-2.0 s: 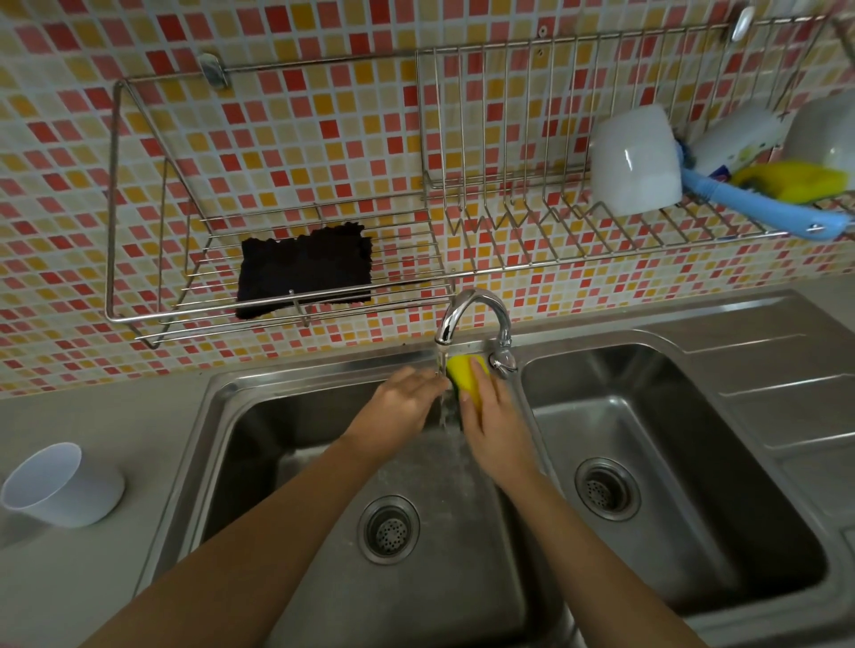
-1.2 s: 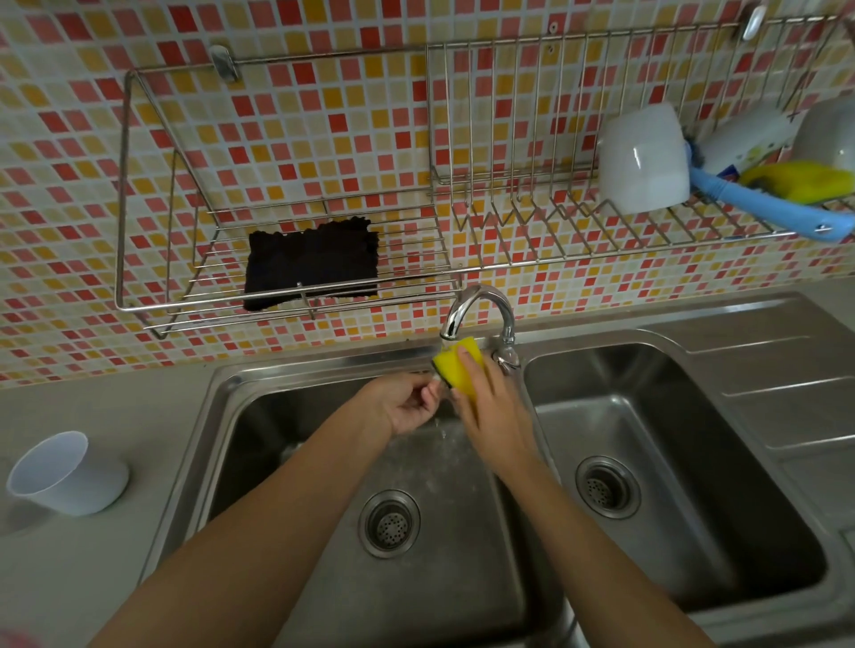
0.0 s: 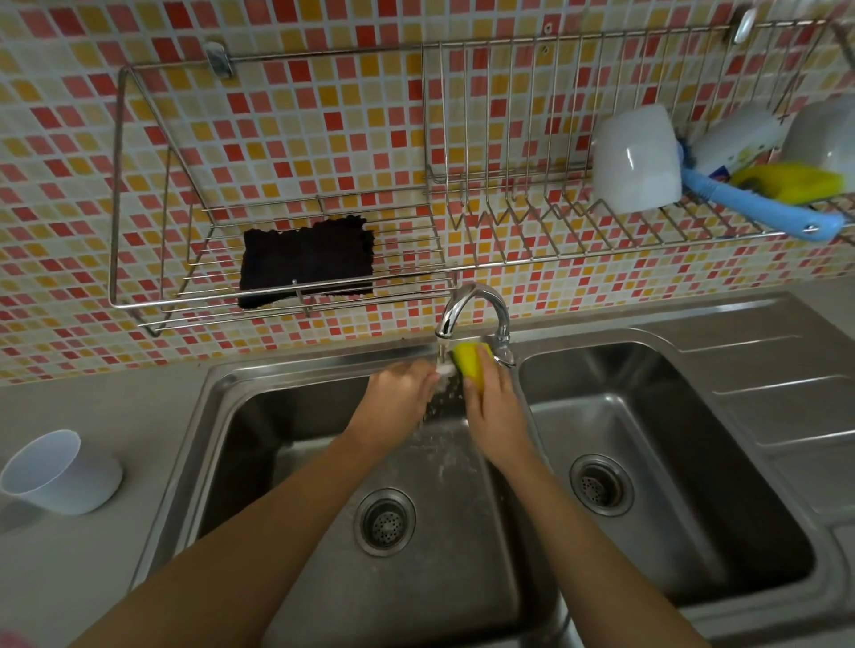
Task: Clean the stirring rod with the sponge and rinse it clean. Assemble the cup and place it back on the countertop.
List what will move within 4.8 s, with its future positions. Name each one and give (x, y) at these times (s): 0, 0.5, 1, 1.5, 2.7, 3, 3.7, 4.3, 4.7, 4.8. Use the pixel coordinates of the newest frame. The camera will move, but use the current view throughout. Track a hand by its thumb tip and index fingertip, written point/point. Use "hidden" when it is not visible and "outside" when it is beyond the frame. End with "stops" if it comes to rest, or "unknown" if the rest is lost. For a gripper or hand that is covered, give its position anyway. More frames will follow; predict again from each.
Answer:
yellow and green sponge: (469, 361) (478, 362) (462, 405) (433, 399) (244, 327) (194, 257) (191, 271) stops
white stirring rod: (442, 370) (423, 365) (399, 413) (380, 444) (234, 454) (138, 481) (12, 458) (26, 465) (42, 465) (45, 465)
left hand: (437, 371)/(429, 374) (409, 371)/(407, 366) (396, 380)/(398, 389) (386, 404)/(379, 419) (226, 411)/(231, 424) (129, 428)/(141, 440) outside (16, 433)/(26, 439) (34, 435)/(49, 439) (36, 439)/(53, 442)
right hand: (465, 377)/(476, 343) (477, 370)/(500, 342) (476, 395)/(446, 392) (431, 386)/(433, 401) (224, 317)/(244, 250) (165, 252)/(197, 211) (28, 297)/(52, 334) (7, 518)/(92, 444) (19, 511)/(84, 449) (20, 512)/(85, 450)

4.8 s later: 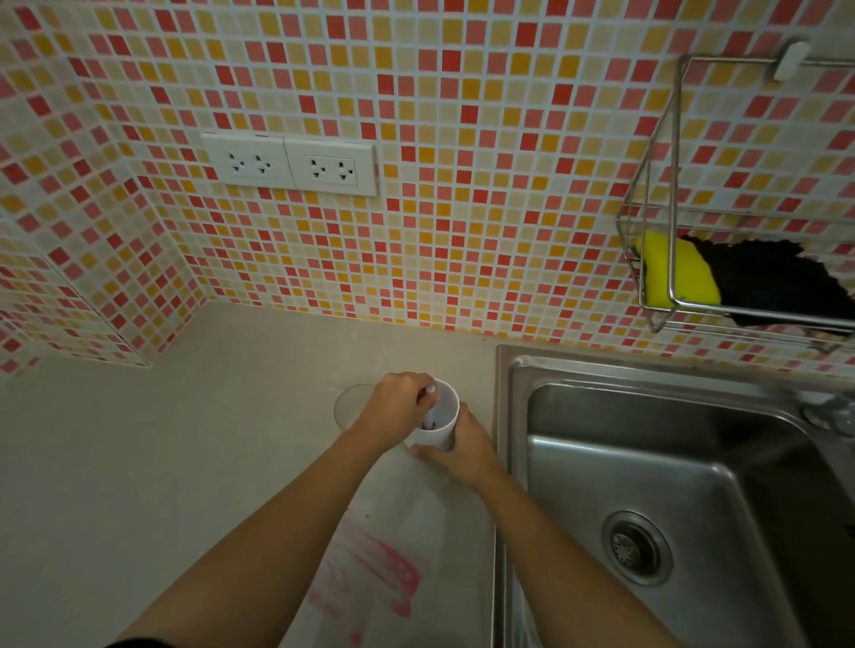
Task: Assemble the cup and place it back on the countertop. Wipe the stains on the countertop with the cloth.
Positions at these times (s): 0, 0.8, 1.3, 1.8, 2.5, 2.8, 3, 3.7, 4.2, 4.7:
white stirring rod: (429, 409) (426, 414) (461, 396) hidden hidden hidden hidden hidden hidden hidden
white cup-shaped cover: (436, 417) (428, 416) (497, 397) (423, 423) (429, 408) (428, 416) (428, 423) (437, 429) stops
clear plastic cup: (351, 408) (365, 417) (434, 427) (417, 440) (421, 445) (422, 452) (422, 458) hidden hidden hidden
black cloth: (774, 281) (774, 281) (774, 281) (774, 281) (774, 281) (774, 281) (774, 281) (774, 281) (774, 281) (791, 283)
left hand: (431, 384)/(430, 388) (380, 449)/(342, 387) (438, 465)/(419, 407) (439, 465)/(422, 407) (439, 462)/(418, 403) (428, 467)/(411, 403) (417, 468)/(410, 406) (514, 330)/(533, 256) outside (801, 290)/(782, 290)
right hand: (408, 445)/(436, 401) (409, 452)/(440, 403) (492, 439)/(493, 368) (449, 439)/(401, 369) (423, 437)/(437, 379) (427, 447)/(439, 389) (427, 457)/(437, 398) (727, 383)/(707, 327) outside outside

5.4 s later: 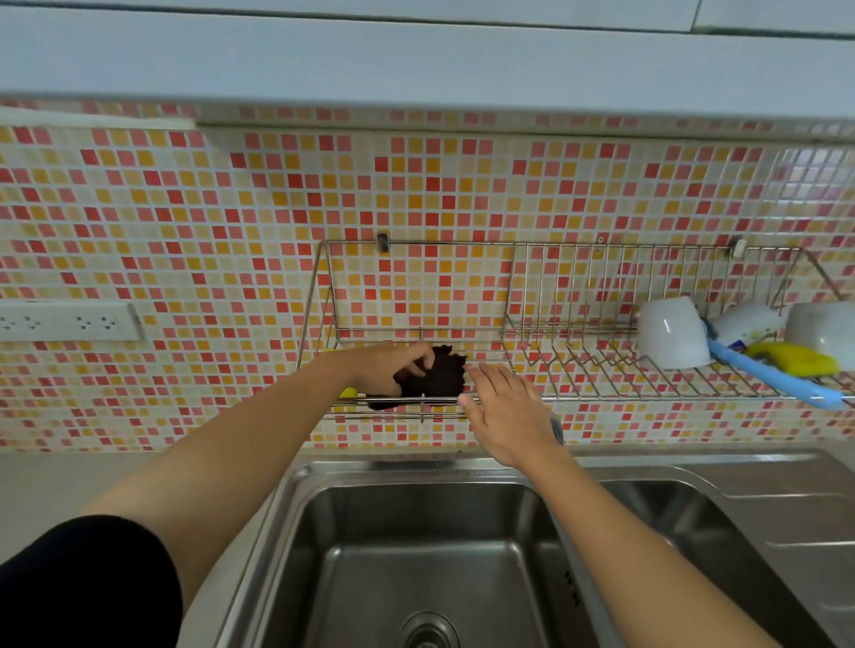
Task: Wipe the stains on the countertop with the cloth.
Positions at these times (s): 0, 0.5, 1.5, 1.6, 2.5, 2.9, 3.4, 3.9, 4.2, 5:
black cloth: (425, 377) (421, 375) (382, 387) (385, 406) (353, 486) (142, 627) outside outside outside outside
left hand: (399, 390)/(429, 375) (376, 399)/(393, 385) (386, 277)/(386, 244) (385, 289)/(381, 250) (275, 447)/(293, 423) (51, 617)/(68, 608) outside outside outside outside
right hand: (463, 391)/(470, 363) (463, 391)/(469, 364) (449, 333)/(449, 313) (435, 357)/(432, 337) (355, 457)/(356, 421) (168, 619)/(154, 597) outside outside/(218, 624) stops

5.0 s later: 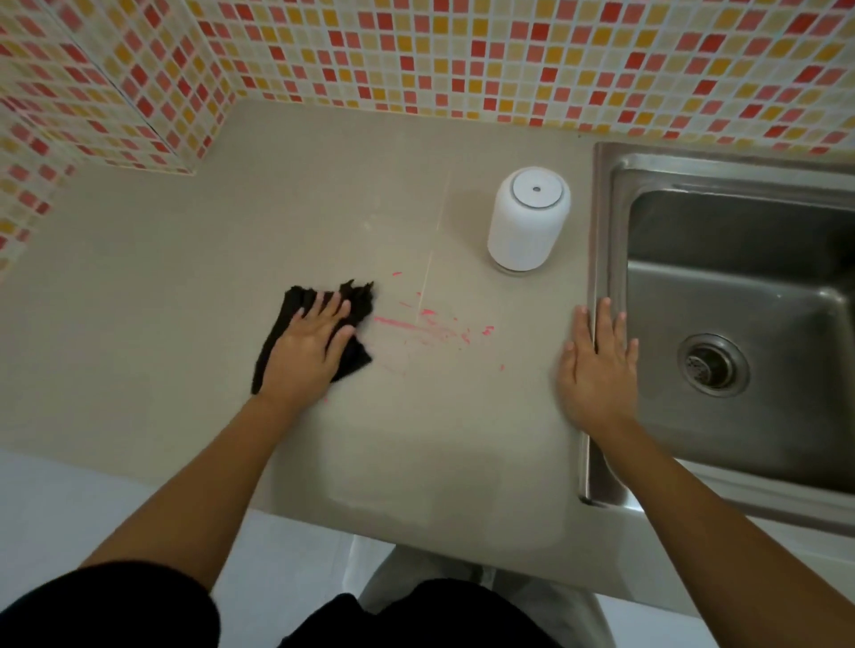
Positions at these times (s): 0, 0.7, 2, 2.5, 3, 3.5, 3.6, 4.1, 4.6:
white cup-shaped cover: (528, 219) (528, 219) (528, 219) (528, 219) (528, 218) (534, 210) (533, 190) (521, 199) (524, 206)
clear plastic cup: (516, 267) (516, 267) (516, 267) (516, 267) (516, 269) (522, 261) (519, 247) (508, 261) (511, 267)
black cloth: (315, 337) (323, 443) (319, 321) (355, 400) (354, 381) (366, 432) (282, 418) (394, 391) (348, 305)
left hand: (347, 325)/(335, 309) (338, 429)/(333, 399) (343, 325)/(346, 300) (378, 399)/(386, 368) (383, 388)/(386, 355) (375, 435)/(376, 397) (305, 416)/(304, 380) (415, 397)/(410, 376) (373, 295)/(362, 284)
right hand: (572, 344)/(584, 306) (572, 344)/(588, 307) (571, 345)/(586, 311) (573, 346)/(589, 309) (496, 283)/(562, 210) (493, 258)/(548, 204) (489, 245)/(545, 188) (480, 264)/(535, 196) (481, 266)/(535, 197)

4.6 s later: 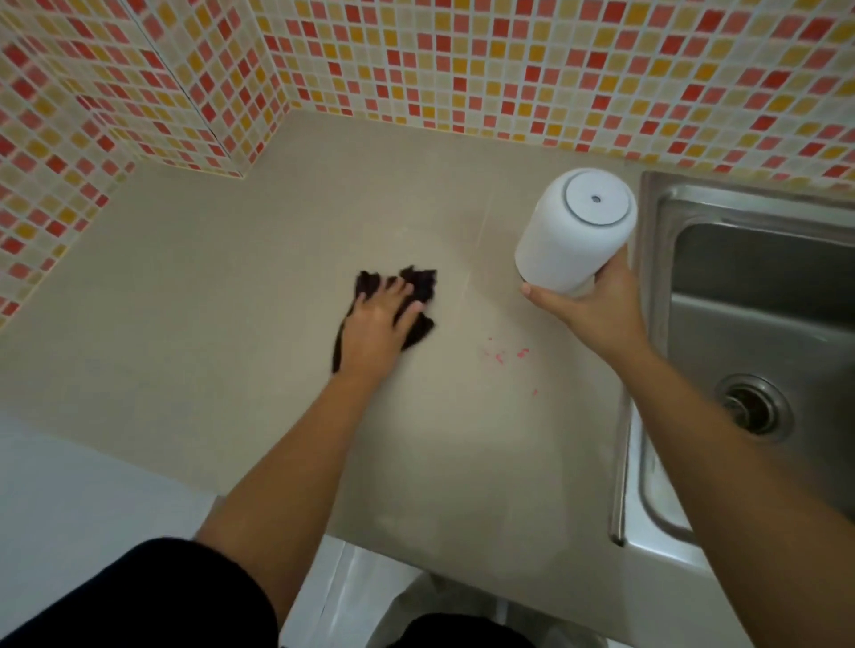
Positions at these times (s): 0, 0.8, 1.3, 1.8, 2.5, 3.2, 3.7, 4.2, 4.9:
white cup-shaped cover: (574, 230) (629, 211) (631, 216) (623, 235) (599, 244) (665, 174) (603, 176) (592, 173) (592, 173)
clear plastic cup: (554, 290) (602, 273) (605, 279) (601, 295) (582, 298) (638, 235) (588, 225) (578, 222) (578, 222)
black cloth: (385, 315) (514, 342) (488, 302) (474, 332) (385, 324) (512, 284) (512, 295) (559, 315) (553, 468)
left hand: (411, 307)/(400, 296) (562, 344)/(545, 298) (523, 305)/(507, 271) (505, 334)/(502, 298) (423, 337)/(418, 307) (545, 287)/(547, 255) (553, 316)/(551, 295) (594, 315)/(591, 291) (595, 497)/(588, 444)
right hand: (526, 287)/(586, 222) (574, 268)/(639, 211) (580, 272)/(648, 213) (572, 289)/(639, 233) (557, 292)/(612, 243) (608, 227)/(680, 172) (564, 220)/(616, 177) (600, 238)/(650, 195) (653, 409)/(661, 372)

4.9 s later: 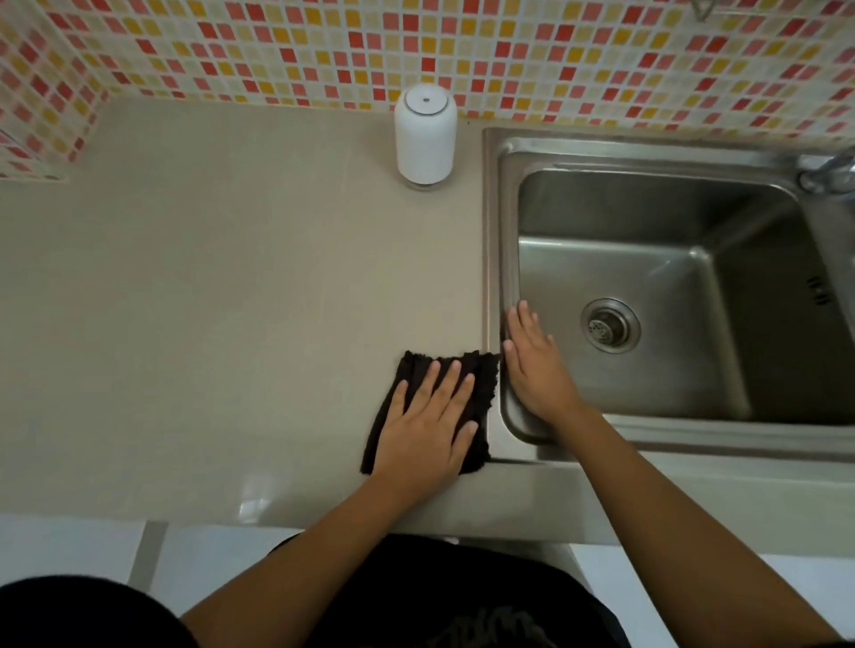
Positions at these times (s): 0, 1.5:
black cloth: (430, 412) (485, 287)
left hand: (466, 427)/(458, 383) (450, 277)/(433, 261)
right hand: (508, 341)/(513, 308) (512, 301)/(510, 274)

